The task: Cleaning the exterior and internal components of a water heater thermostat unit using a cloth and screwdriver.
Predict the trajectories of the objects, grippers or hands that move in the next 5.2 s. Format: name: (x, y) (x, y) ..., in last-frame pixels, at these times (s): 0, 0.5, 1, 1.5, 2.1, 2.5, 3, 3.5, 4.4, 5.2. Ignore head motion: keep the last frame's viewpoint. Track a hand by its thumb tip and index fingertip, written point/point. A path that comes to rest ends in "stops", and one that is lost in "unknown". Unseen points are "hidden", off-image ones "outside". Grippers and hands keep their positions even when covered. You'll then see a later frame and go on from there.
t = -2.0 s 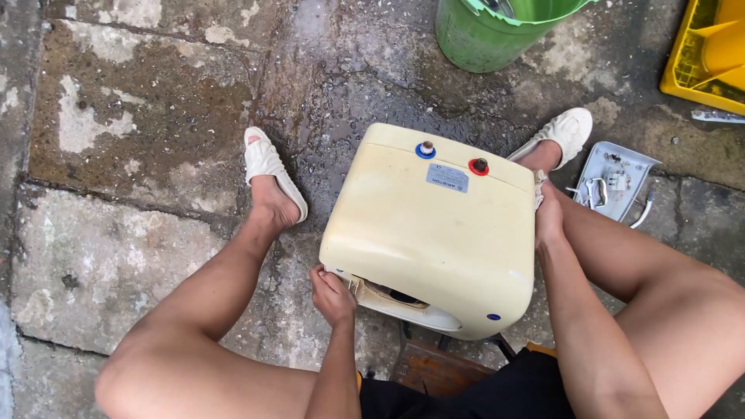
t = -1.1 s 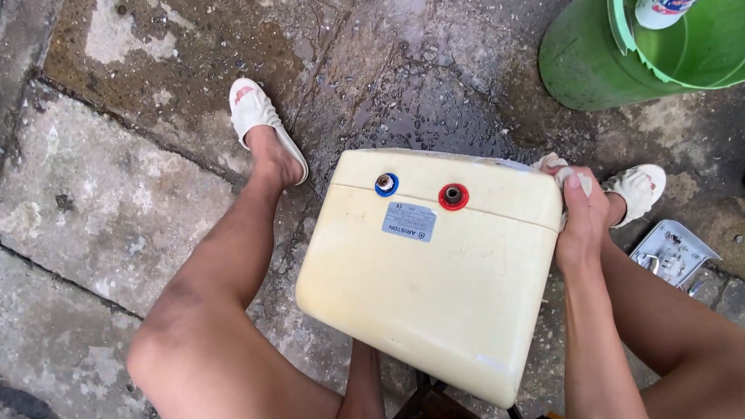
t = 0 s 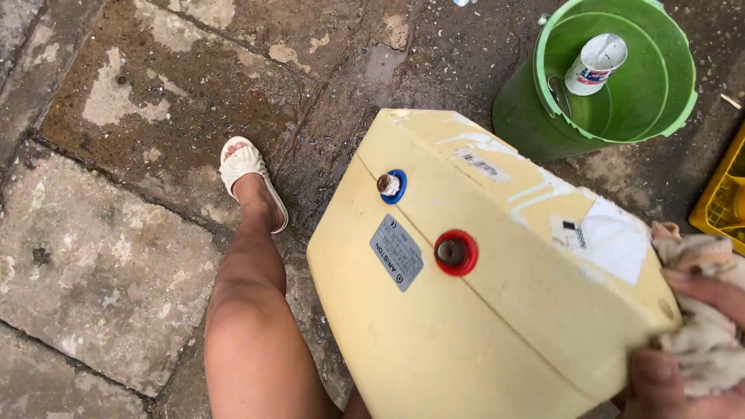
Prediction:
cream water heater: (483, 268) (438, 238) (472, 252) (458, 303) (431, 319) (433, 315) (433, 316) (444, 314) (444, 305) (454, 306)
stained white cloth: (702, 314) (588, 181) (583, 202) (567, 302) (358, 274) (362, 220) (487, 275) (384, 243) (471, 326) (458, 343)
left hand: (248, 158)/(242, 163) (284, 224)/(295, 219) (346, 274)/(359, 265) (388, 304)/(356, 273) (349, 313)/(335, 293) (342, 305)/(327, 293) (347, 305)/(337, 302) (361, 313)/(351, 314) (363, 298)/(350, 302) (385, 279)/(364, 255)
right hand: (644, 337)/(673, 273) (576, 177)/(566, 188) (566, 195)/(558, 194) (547, 296)/(571, 277) (324, 307)/(334, 262) (336, 256)/(343, 229) (446, 287)/(461, 255) (361, 270)/(360, 234) (446, 334)/(463, 303) (432, 375)/(432, 346)

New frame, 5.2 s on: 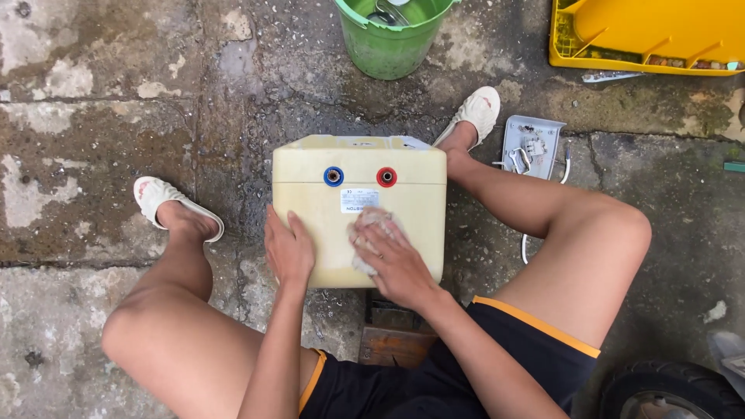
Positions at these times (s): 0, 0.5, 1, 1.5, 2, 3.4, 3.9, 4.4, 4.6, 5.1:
cream water heater: (360, 212) (359, 209) (359, 211) (360, 213) (355, 214) (327, 211) (323, 216) (320, 220) (330, 225) (353, 210)
stained white cloth: (372, 236) (361, 137) (391, 133) (278, 149) (401, 227) (429, 163) (425, 156) (407, 180) (427, 216) (450, 162)
left hand: (286, 214)/(270, 207) (287, 193)/(269, 187) (281, 202)/(270, 198) (284, 201)/(271, 197) (279, 196)/(272, 196) (246, 196)/(239, 211) unknown
right hand: (366, 270)/(352, 248) (350, 140)/(357, 134) (379, 143)/(387, 139) (270, 158)/(281, 156) (377, 253)/(373, 228) (425, 166)/(423, 153) (423, 158)/(418, 147) (459, 147)/(446, 153) (455, 122)/(440, 137) (440, 157)/(439, 159)

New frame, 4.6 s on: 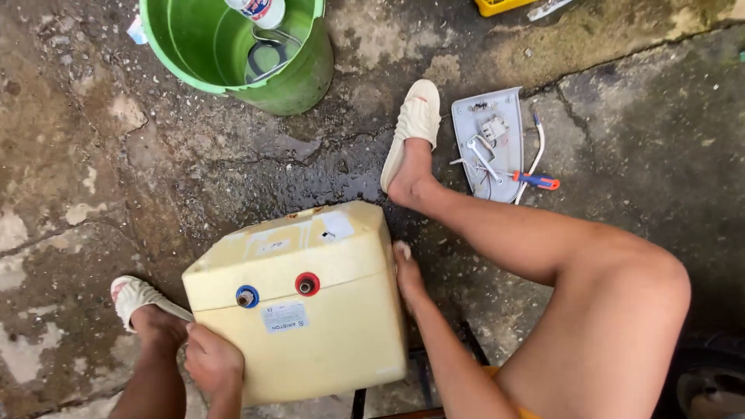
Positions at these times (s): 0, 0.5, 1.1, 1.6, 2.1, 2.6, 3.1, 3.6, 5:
cream water heater: (298, 305) (300, 306) (320, 285) (247, 287) (220, 261) (242, 239) (254, 285) (266, 267) (247, 285)
stained white cloth: (402, 250) (388, 218) (438, 263) (372, 239) (312, 200) (321, 195) (340, 187) (317, 211) (224, 322)
left hand: (172, 304)/(182, 309) (191, 343)/(219, 336) (246, 356)/(279, 342) (165, 346)/(222, 325) (234, 323)/(174, 300) (306, 249)/(289, 234) (301, 263)/(288, 260) (293, 238)/(292, 239) (166, 339)/(177, 310)
right hand: (396, 138)/(389, 155) (372, 223)/(378, 213) (424, 265)/(420, 265) (347, 256)/(365, 210) (297, 251)/(302, 188) (301, 242)/(311, 181) (315, 206)/(327, 174) (294, 225)/(304, 195) (222, 314)/(223, 303)

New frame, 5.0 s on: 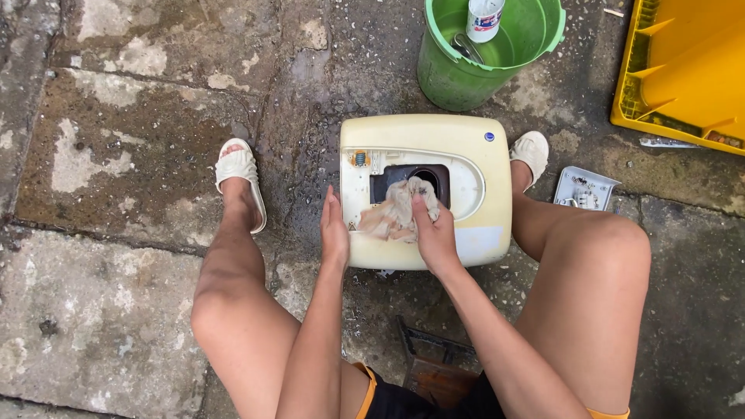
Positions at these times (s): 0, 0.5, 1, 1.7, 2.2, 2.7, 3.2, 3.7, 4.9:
stained white cloth: (396, 211) (358, 216) (418, 155) (392, 190) (393, 197) (399, 192) (416, 199) (560, 133) (615, 231)
left hand: (331, 201)/(333, 189) (310, 203)/(330, 191) (341, 194)/(342, 194) (343, 201)/(343, 197) (340, 203)/(342, 202) (345, 199)/(349, 201) (347, 203)/(346, 199) (416, 212)/(407, 190) (384, 229)/(366, 209)
right hand: (409, 201)/(398, 197) (360, 229)/(359, 221) (422, 178)/(413, 153) (402, 207)/(390, 194) (408, 211)/(395, 203) (413, 211)/(402, 204) (426, 205)/(417, 198) (559, 135)/(565, 124) (580, 214)/(579, 205)

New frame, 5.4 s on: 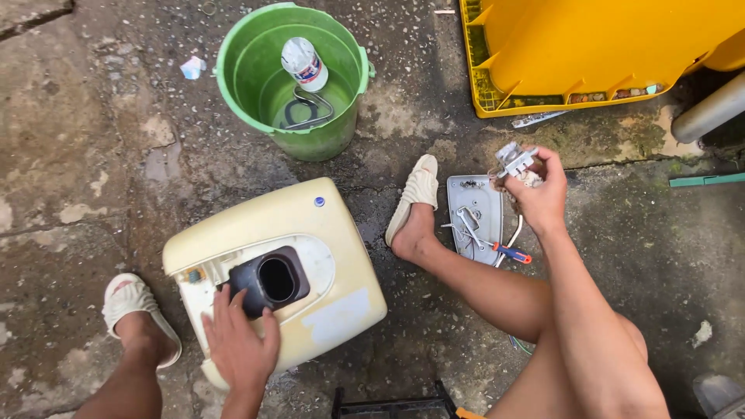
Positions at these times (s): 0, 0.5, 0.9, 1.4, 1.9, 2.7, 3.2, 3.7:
stained white cloth: (523, 182) (350, 244) (206, 222) (155, 276) hidden hidden hidden hidden
silver thermostat with wire probe: (514, 161) (347, 179) (172, 151) (98, 199) (206, 200) (206, 200) (209, 72) (104, 55)
left hand: (264, 315)/(243, 295) (219, 332)/(221, 331) (145, 257)/(141, 208) (105, 225)/(130, 250) (223, 243)/(205, 225) (224, 145)/(215, 133) (258, 118)/(226, 96) (196, 131)/(167, 99)
right hand: (506, 181)/(524, 153) (338, 230)/(366, 158) (167, 206)/(188, 129) (122, 274)/(103, 270) (281, 268)/(287, 255) (301, 238)/(306, 223) unknown

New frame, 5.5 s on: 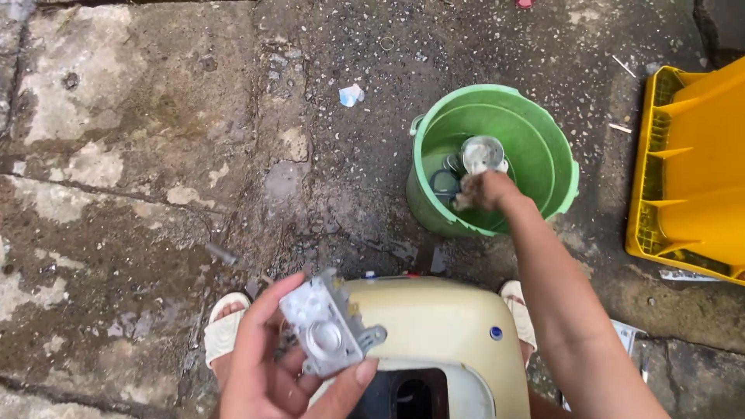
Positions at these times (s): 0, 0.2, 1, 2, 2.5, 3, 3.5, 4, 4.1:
stained white cloth: (468, 192) (493, 184) (556, 175) outside (455, 318) (462, 262) (455, 308) (518, 361) (534, 376)
silver thermostat with wire probe: (324, 326) (310, 336) hidden hidden hidden hidden hidden hidden hidden
left hand: (371, 373)/(300, 286) (299, 328)/(303, 304) (350, 393)/(292, 308) outside/(222, 358) outside/(221, 362) outside/(232, 345) outside/(277, 338) outside/(301, 335) outside/(322, 331)
right hand: (468, 198)/(473, 198) (499, 203)/(489, 180) (625, 148)/(656, 163) (615, 394)/(619, 382) (448, 340)/(450, 311) (473, 253)/(466, 245) (470, 297)/(471, 307) (594, 329)/(562, 330) (597, 332)/(574, 335)

